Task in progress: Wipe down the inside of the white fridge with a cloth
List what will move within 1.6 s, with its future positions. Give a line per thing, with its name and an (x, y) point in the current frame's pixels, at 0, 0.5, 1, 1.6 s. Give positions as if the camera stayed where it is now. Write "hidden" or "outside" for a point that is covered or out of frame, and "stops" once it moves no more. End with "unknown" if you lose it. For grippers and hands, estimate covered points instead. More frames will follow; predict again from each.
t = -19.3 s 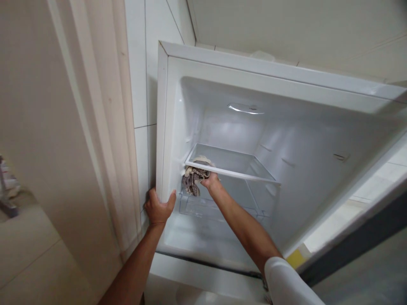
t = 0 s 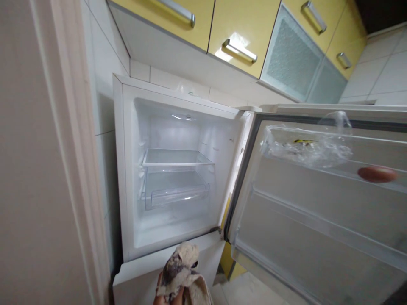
brown and beige cloth: hidden (202, 284) outside outside
white fridge door with shelves: (324, 203) (324, 203) (320, 195) (317, 189)

